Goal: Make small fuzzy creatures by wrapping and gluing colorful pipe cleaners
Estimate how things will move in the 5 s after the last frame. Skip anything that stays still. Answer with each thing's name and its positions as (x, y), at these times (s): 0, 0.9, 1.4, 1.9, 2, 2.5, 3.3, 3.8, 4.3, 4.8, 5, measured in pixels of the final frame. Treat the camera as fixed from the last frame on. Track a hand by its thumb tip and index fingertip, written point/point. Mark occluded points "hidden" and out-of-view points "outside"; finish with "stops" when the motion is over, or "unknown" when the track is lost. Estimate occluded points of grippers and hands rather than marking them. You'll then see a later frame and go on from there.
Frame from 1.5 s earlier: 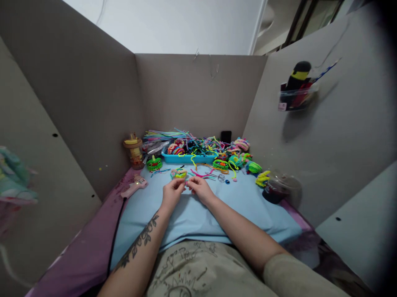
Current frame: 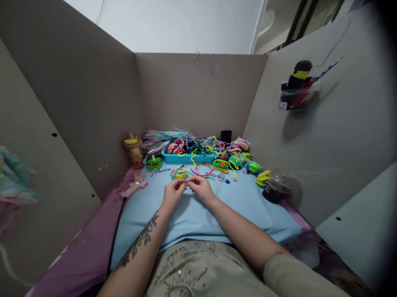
small pink pipe cleaner piece: (187, 182) (187, 183) (188, 185) (189, 188) (189, 188) (191, 190) (191, 189) (190, 189) stops

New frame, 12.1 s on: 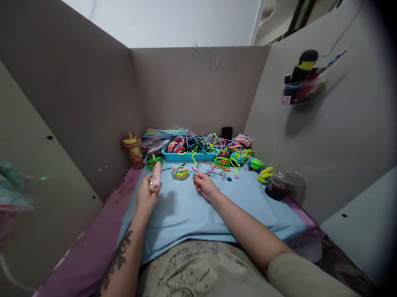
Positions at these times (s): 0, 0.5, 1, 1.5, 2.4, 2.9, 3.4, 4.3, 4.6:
small pink pipe cleaner piece: (195, 172) hidden hidden hidden (199, 172) (190, 172) (185, 172) hidden hidden
pink hot glue gun: (156, 177) (190, 193) (191, 195) (191, 194) (167, 182) (135, 186) (132, 189) stops
left hand: (159, 185)/(156, 177) (186, 200)/(188, 198) (188, 201)/(188, 201) (188, 201)/(187, 202) (166, 191)/(159, 177) (136, 189)/(131, 182) (181, 177)/(178, 161) (184, 174)/(179, 162) (183, 173)/(179, 163)
right hand: (193, 176)/(196, 180) (198, 178)/(199, 181) (200, 179)/(199, 182) (201, 178)/(200, 182) (200, 174)/(202, 175) (191, 172)/(193, 175) (187, 173)/(188, 176) (187, 171)/(185, 171) (187, 171)/(185, 171)

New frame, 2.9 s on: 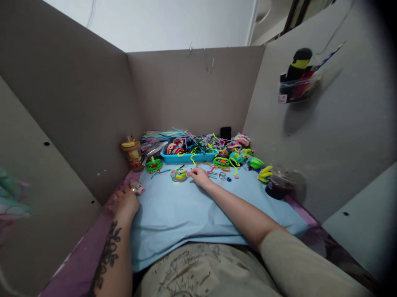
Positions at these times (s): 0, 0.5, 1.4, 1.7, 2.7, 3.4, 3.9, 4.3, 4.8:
left hand: (135, 193)/(130, 186) (180, 179)/(177, 163) (184, 176)/(179, 164) (182, 175)/(179, 164) (182, 174)/(179, 167) (182, 174)/(180, 167) (182, 175)/(181, 168) (177, 171)/(175, 164) (171, 175)/(172, 174)
right hand: (190, 174)/(192, 177) (187, 174)/(187, 178) (186, 173)/(185, 173) (186, 173)/(185, 173) (186, 174)/(186, 173) (185, 175)/(185, 174) (185, 174)/(185, 174) (189, 171)/(187, 174) (185, 175)/(181, 171)

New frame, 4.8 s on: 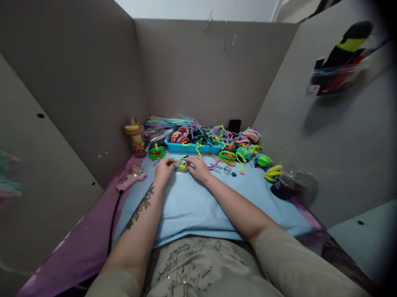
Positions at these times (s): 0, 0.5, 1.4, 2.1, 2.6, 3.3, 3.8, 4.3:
neon yellow pipe cleaner: (198, 149) (198, 149) (198, 148) (208, 113) (162, 166) (156, 169) (156, 169) (169, 170)
neon yellow pipe cleaner: hidden hidden (186, 143) (186, 143) (186, 143) (186, 144) (196, 132) (187, 165)
left hand: (174, 164)/(175, 163) (177, 165)/(179, 160) (163, 156)/(167, 158) (170, 157)/(171, 155) (171, 160)/(176, 155) (168, 156)/(172, 158) (169, 156)/(172, 157) (186, 164)/(186, 161)
right hand: (188, 165)/(184, 160) (187, 166)/(182, 162) (199, 149)/(193, 145) (215, 109)/(215, 110) (177, 151)/(174, 152) (187, 147)/(186, 145) (200, 127)/(204, 129) (187, 156)/(190, 160)

